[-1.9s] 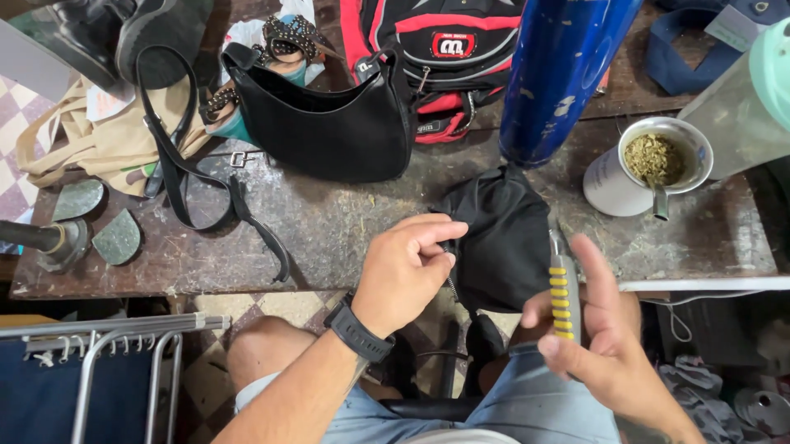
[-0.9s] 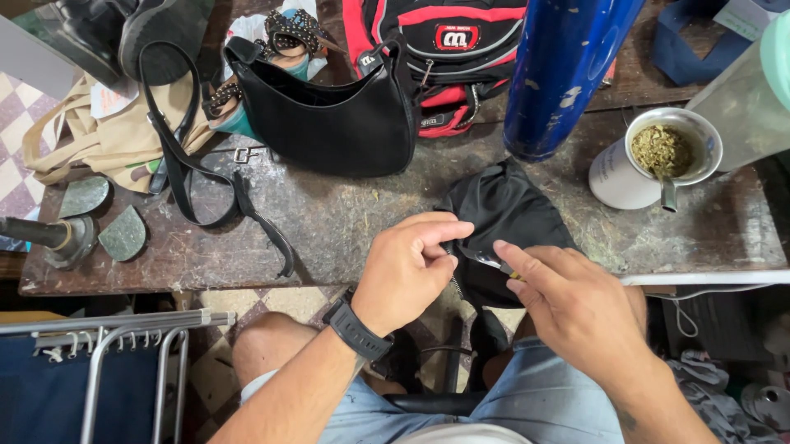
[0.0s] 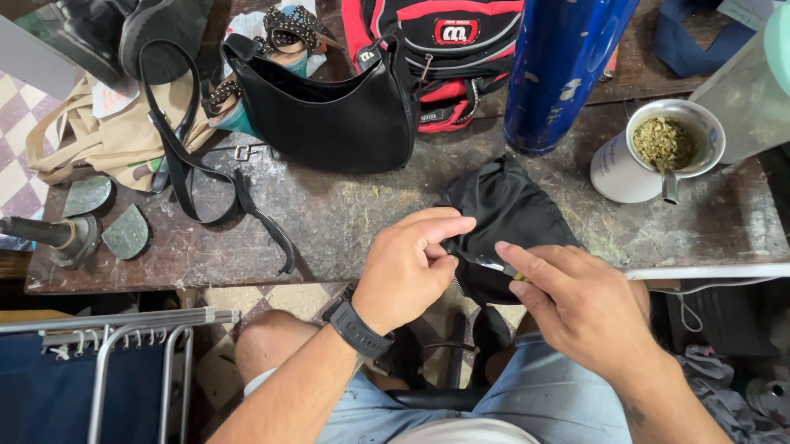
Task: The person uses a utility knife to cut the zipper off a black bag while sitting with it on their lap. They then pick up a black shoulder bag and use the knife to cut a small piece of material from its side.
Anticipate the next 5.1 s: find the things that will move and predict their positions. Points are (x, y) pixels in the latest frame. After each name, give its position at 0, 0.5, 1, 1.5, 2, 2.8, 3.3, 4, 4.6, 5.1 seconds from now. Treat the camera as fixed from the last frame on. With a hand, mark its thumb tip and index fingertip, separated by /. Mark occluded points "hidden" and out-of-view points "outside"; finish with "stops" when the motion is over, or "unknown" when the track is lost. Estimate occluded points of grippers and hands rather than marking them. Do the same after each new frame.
yellow and grey utility knife: (511, 271) (515, 270) (509, 265) (505, 267) (507, 272) (511, 266) (514, 268) (536, 269) (507, 277) (511, 274)
black fabric bag lining: (511, 218) (512, 218) (511, 217) (510, 217) (510, 217) (521, 222) (496, 226) (500, 228) (504, 225) (507, 223)
left hand: (444, 258)/(473, 224) (439, 263)/(472, 223) (444, 269)/(474, 214) (447, 278)/(479, 213) (446, 283)/(478, 206) (450, 291)/(473, 206) (448, 284)/(467, 271) (455, 281)/(467, 234) (449, 284)/(473, 226) (452, 295)/(478, 215)
right hand: (519, 286)/(502, 248) (520, 283)/(505, 244) (512, 277)/(499, 240) (512, 279)/(496, 241) (512, 282)/(495, 246) (473, 285)/(488, 274) (473, 279)/(488, 278) (537, 281)/(531, 252) (519, 287)/(505, 263) (521, 286)/(504, 258)

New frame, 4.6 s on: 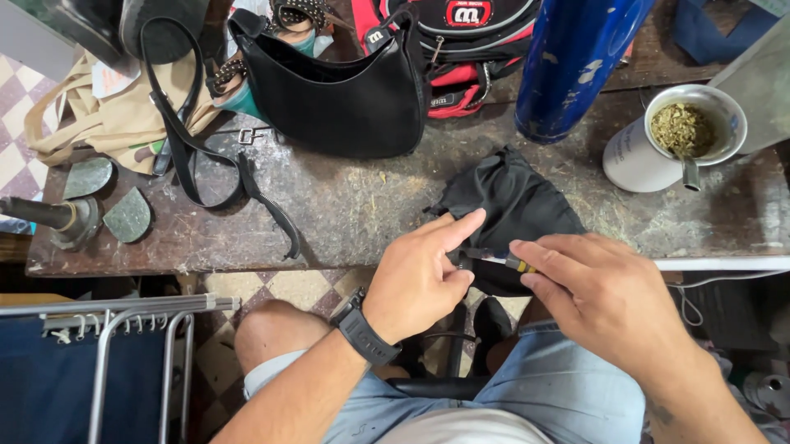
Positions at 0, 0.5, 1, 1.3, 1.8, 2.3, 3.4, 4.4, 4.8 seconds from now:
yellow and grey utility knife: (516, 264) (520, 262) (556, 235) (501, 198) (503, 193) (554, 236) (524, 265) (575, 264) (513, 268)
black fabric bag lining: (513, 212) (517, 210) (507, 218) (500, 205) (478, 201) (503, 216) (516, 211) (510, 216) (506, 208)
left hand: (457, 271)/(482, 213) (459, 282)/(487, 201) (462, 290)/(477, 183) (460, 282)/(458, 171) (468, 254)/(477, 245) (459, 261)/(481, 228) (455, 279)/(487, 221) (452, 295)/(478, 200) (465, 290)/(478, 220)
right hand: (528, 275)/(515, 251) (531, 273)/(514, 245) (527, 256)/(535, 241) (479, 221)/(500, 212) (477, 216)/(488, 205) (562, 254)/(549, 231) (531, 279)/(520, 244) (552, 284)/(552, 256) (473, 279)/(493, 274)

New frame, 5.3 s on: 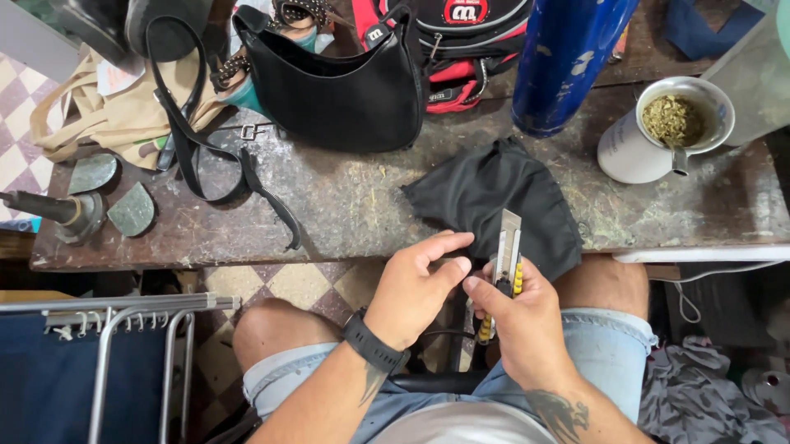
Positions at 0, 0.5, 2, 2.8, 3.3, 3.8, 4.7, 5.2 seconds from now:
yellow and grey utility knife: (505, 269) (547, 277) (519, 266) (492, 289) (504, 283) (504, 273) (520, 282) (545, 275)
black zipper strip: hidden hidden (459, 272) (464, 261) (464, 248) (451, 267) (444, 269) (441, 272)
left hand: (463, 262)/(473, 237) (457, 280)/(482, 234) (447, 289)/(481, 210) (444, 268)/(469, 201) (450, 271)/(461, 194) (452, 280)/(470, 192) (441, 284)/(463, 188) (440, 284)/(458, 186)
right hand: (470, 280)/(487, 276) (546, 291)/(537, 261) (530, 282)/(517, 248) (452, 298)/(468, 290) (502, 303)/(495, 278) (510, 288)/(501, 255) (526, 291)/(515, 268) (522, 286)/(527, 258)

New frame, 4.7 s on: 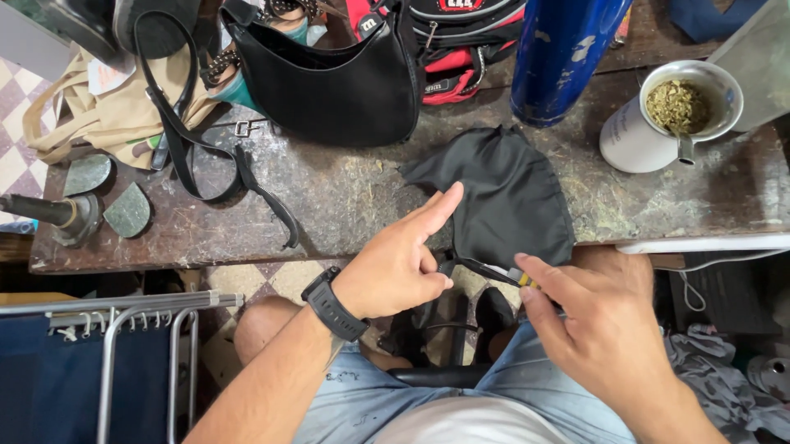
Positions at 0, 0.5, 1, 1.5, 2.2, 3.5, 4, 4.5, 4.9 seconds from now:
yellow and grey utility knife: (522, 279) (548, 271) (486, 188) (485, 183) (512, 282) (500, 281) (518, 290) (511, 294) (485, 211)
black fabric bag lining: (504, 194) (503, 193) (497, 165) (486, 161) (499, 190) (498, 191) (498, 190) (494, 191) (497, 170)
left hand: (442, 281)/(463, 182) (441, 282)/(458, 180) (441, 268)/(434, 188) (449, 263)/(471, 245) (443, 274)/(480, 229) (437, 292)/(475, 205) (439, 294)/(467, 199) (433, 293)/(456, 193) (442, 284)/(453, 190)
right hand: (529, 288)/(518, 264) (525, 283)/(530, 254) (462, 210)/(488, 199) (469, 209)/(481, 182) (523, 302)/(512, 261) (515, 297)/(501, 262) (522, 306)/(516, 270) (525, 313)/(512, 279) (467, 236)/(497, 211)

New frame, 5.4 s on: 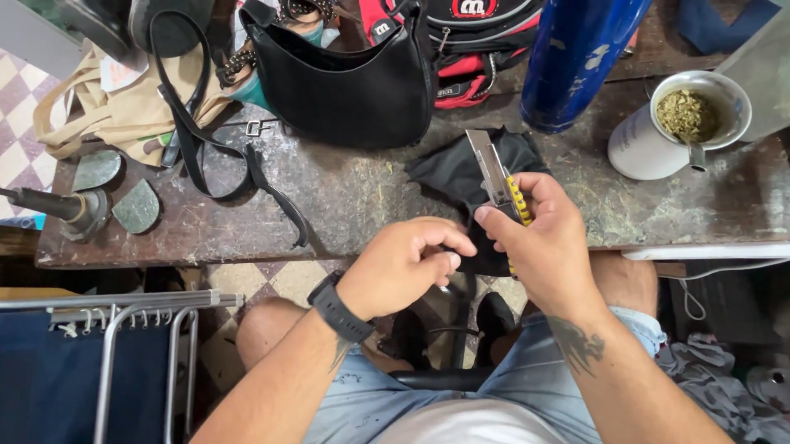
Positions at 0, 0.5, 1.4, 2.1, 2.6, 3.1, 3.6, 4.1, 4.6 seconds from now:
yellow and grey utility knife: (502, 191) (511, 186) (497, 280) (511, 288) (508, 295) (499, 286) (491, 284) (500, 296) (551, 290)
black fabric bag lining: (475, 176) (476, 179) (505, 194) (504, 193) stops
black zipper strip: (467, 281) (469, 273) (457, 282) (449, 278) (445, 276) (443, 277) (443, 280) stops
left hand: (457, 260)/(473, 254) (452, 251)/(470, 248) (445, 269)/(480, 236) (439, 283)/(480, 227) (441, 294)/(475, 218) (442, 295)/(472, 214) (441, 298)/(471, 214) (438, 300)/(468, 213) (435, 300)/(466, 209)
right hand: (483, 213)/(503, 190) (490, 207)/(509, 186) (520, 298)/(504, 273) (528, 307)/(515, 278) (524, 308)/(514, 281) (518, 303)/(502, 280) (510, 298)/(495, 277) (515, 307)/(504, 286) (536, 294)/(548, 254)

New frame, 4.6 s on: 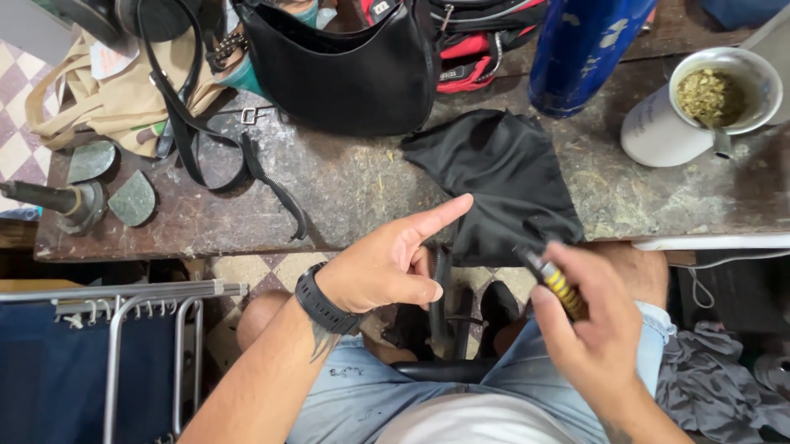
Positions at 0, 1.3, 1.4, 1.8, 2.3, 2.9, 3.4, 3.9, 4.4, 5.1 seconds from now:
yellow and grey utility knife: (558, 285) (562, 282) (539, 284) (515, 278) (529, 282) (539, 286) (574, 242) (534, 248) (628, 235) (579, 171)
black zipper strip: (439, 277) (466, 280) (467, 283) (460, 281) (453, 260) (447, 263) (385, 280) (292, 173) (280, 177) (263, 181)
left hand: (437, 296)/(469, 200) (463, 255)/(488, 224) (463, 261)/(490, 228) (461, 268)/(494, 234) (454, 274)/(491, 220) (450, 282)/(483, 199) (389, 304)/(405, 243) (252, 139)/(246, 95) (302, 163)/(287, 115) (397, 163)/(413, 152)
right hand: (542, 288)/(555, 248) (553, 293)/(556, 254) (544, 295)/(540, 264) (532, 287)/(517, 259) (542, 291)/(529, 263) (532, 294)/(532, 255) (549, 254)/(571, 214) (516, 268)/(533, 229) (634, 243)/(612, 224) (588, 198)/(607, 161)

